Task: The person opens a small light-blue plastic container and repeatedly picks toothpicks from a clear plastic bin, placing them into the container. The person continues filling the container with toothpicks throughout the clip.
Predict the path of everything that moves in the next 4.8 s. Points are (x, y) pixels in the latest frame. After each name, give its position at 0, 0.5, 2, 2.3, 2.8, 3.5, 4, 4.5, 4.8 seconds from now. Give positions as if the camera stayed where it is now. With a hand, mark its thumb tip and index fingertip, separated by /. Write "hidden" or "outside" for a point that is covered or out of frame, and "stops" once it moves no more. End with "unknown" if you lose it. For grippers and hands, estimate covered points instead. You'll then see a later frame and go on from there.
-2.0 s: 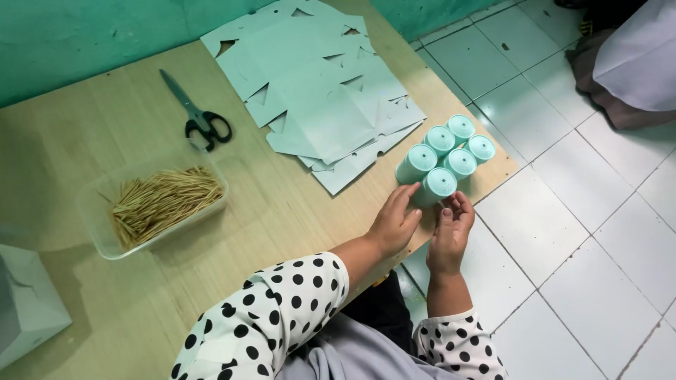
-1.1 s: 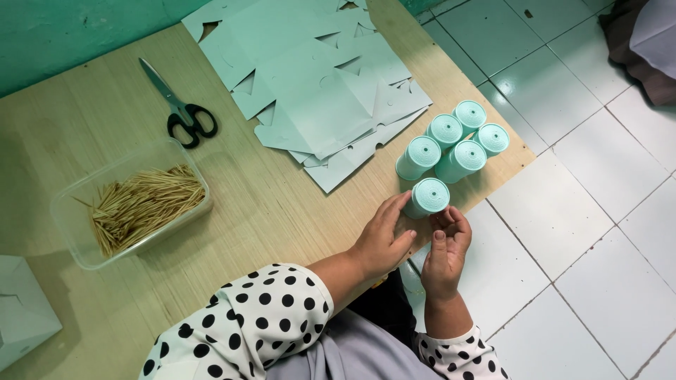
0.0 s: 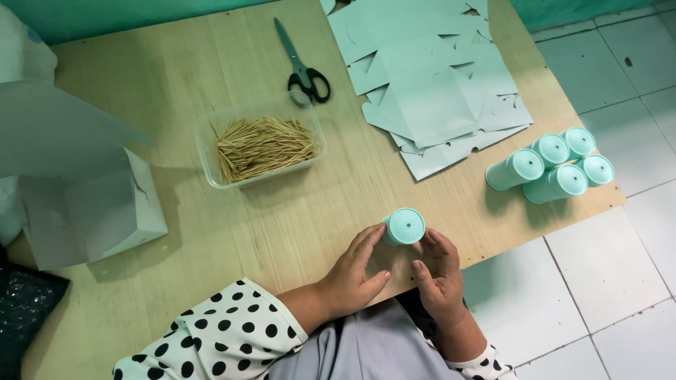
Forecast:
small light-blue plastic container: (400, 229) (343, 236) (282, 253) stops
round light-blue lid: (407, 225) (344, 233) (268, 250) (269, 255) (268, 256) (308, 214) stops
clear plastic bin of toothpicks: (261, 142) (261, 142) (261, 142) (261, 142) (261, 142) (261, 142) (257, 144) (251, 168) (256, 168)
left hand: (386, 272)/(383, 228) (327, 282)/(318, 236) (274, 269)/(266, 237) (271, 272)/(265, 242) (270, 275)/(263, 244) (268, 291)/(251, 224) (202, 181)/(186, 157) (203, 215)/(187, 186) (221, 196)/(225, 180)
right hand: (417, 263)/(430, 233) (359, 273)/(365, 237) (258, 272)/(242, 243) (258, 276)/(248, 250) (256, 281)/(250, 258) (301, 229)/(298, 211) (311, 144)/(313, 119) (301, 170)/(291, 150) (250, 178)/(244, 168)

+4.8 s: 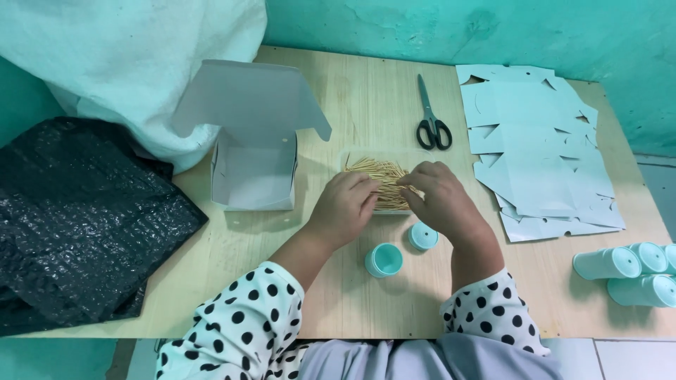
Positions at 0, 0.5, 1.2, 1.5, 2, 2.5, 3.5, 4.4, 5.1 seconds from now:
small bunch of toothpicks: hidden hidden hidden (400, 176) (400, 177) (399, 180) (397, 233) (398, 285) (397, 281)
left hand: (375, 196)/(383, 185) (379, 190)/(374, 194) (383, 186)/(380, 188) (395, 183)/(388, 178) (405, 180)/(405, 179) (393, 178)/(396, 180) (405, 242)/(404, 246) (407, 291)/(405, 290) (405, 290)/(405, 290)
right hand: (403, 190)/(400, 181) (391, 192)/(393, 188) (419, 186)/(418, 184) (417, 183)/(413, 184) (412, 185)/(409, 187) (418, 182)/(411, 185) (396, 276)/(405, 208) (391, 324)/(403, 264) (402, 303)/(413, 267)

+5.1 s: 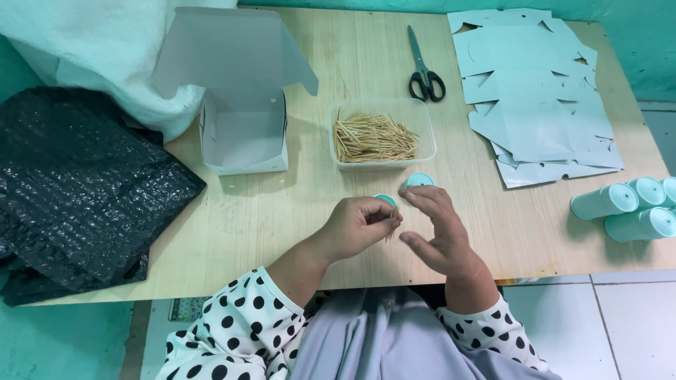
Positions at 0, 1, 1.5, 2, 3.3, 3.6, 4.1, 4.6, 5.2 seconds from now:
small bunch of toothpicks: (393, 222) (382, 197) (379, 207) stops
small bunch of toothpicks: hidden hidden hidden hidden hidden hidden (380, 116) (368, 117) (367, 164)
left hand: (399, 224)/(399, 223) (374, 191)/(379, 183) (371, 138)/(378, 136) (366, 143)/(370, 139) (369, 141)/(372, 133) (375, 126)/(377, 126) (380, 117)/(385, 116) (360, 107)/(364, 107) (369, 157)/(373, 155)
right hand: (396, 234)/(404, 196) (389, 195)/(389, 189) (395, 135)/(395, 126) (386, 141)/(390, 129) (398, 129)/(399, 126) (405, 124)/(405, 120) (392, 126)/(392, 127) (384, 132)/(387, 119) (378, 186)/(381, 168)

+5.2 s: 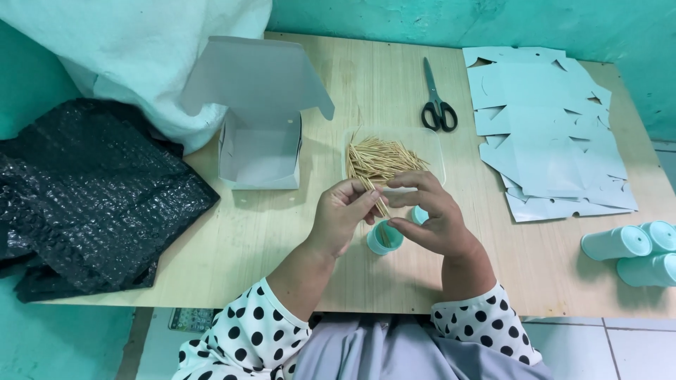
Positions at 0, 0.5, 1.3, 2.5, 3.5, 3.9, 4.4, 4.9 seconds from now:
small bunch of toothpicks: (376, 198) (383, 231) (403, 227) hidden hidden hidden hidden hidden
small bunch of toothpicks: hidden hidden hidden hidden hidden hidden (410, 154) (391, 161)
left hand: (378, 191)/(382, 189) (391, 228)/(391, 229) (404, 233)/(404, 227) (368, 147)/(369, 155) (369, 157)/(363, 171) (379, 171)/(384, 169) (393, 175)/(390, 173) (392, 161)/(397, 158)
right hand: (386, 221)/(389, 204) (386, 265)/(395, 246) (405, 225)/(407, 223) (399, 164)/(398, 158) (401, 162)/(404, 161) (426, 165)/(429, 165) (427, 162)/(425, 162) (405, 170)/(403, 171)

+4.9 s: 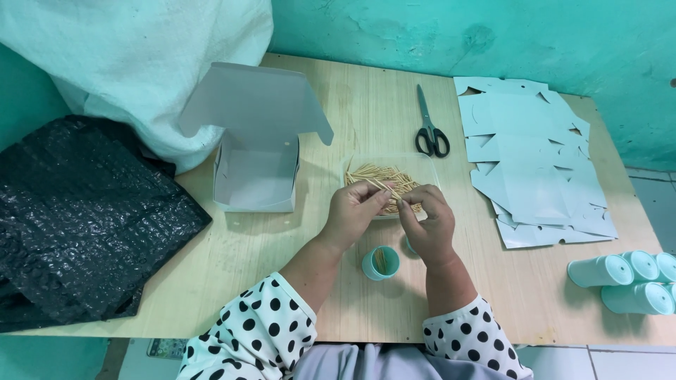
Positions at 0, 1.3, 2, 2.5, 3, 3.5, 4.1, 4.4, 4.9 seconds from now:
small bunch of toothpicks: (388, 191) (380, 192) (394, 219) (400, 226) (395, 254) (381, 265) hidden hidden hidden
left hand: (389, 192)/(394, 189) (383, 191)/(387, 188) (396, 223)/(397, 224) (400, 235)/(401, 236) (394, 258)/(399, 250) (370, 239)/(370, 231) (359, 217)/(348, 219) (374, 189)/(369, 199) (364, 187)/(364, 200)
right hand: (401, 199)/(400, 201) (390, 208)/(391, 207) (383, 245)/(395, 193) (403, 223)/(398, 215) (401, 252)/(401, 250) (398, 241)/(397, 233) (383, 199)/(385, 190) stops

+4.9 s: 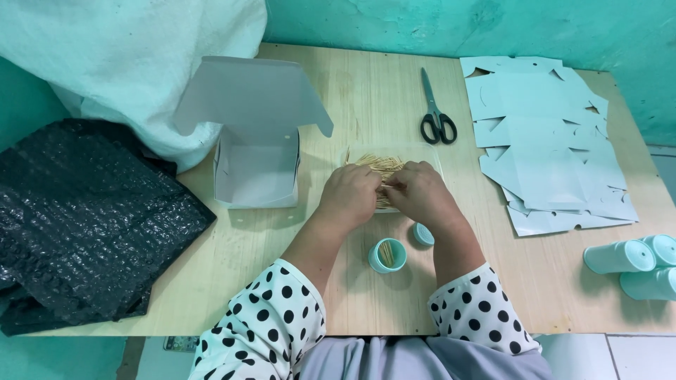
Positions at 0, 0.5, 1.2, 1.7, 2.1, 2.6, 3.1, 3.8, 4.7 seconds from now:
small bunch of toothpicks: hidden hidden (409, 163) (405, 167) (405, 167) (389, 174) (367, 171) (377, 179) (396, 206)
left hand: (367, 180)/(368, 194) (367, 181)/(372, 191) (385, 176)/(382, 177) (389, 183)/(389, 180) (395, 177)/(392, 169) (388, 167)/(393, 164) (371, 165)/(373, 166) (385, 175)/(382, 187) (402, 209)/(397, 215)
right hand: (387, 192)/(392, 187) (389, 189)/(393, 187) (424, 173)/(422, 175) (418, 176)/(415, 179) (418, 174)/(414, 179) (400, 185)/(397, 188) (392, 199)/(394, 179) (385, 206)/(398, 198) (379, 237)/(390, 177)

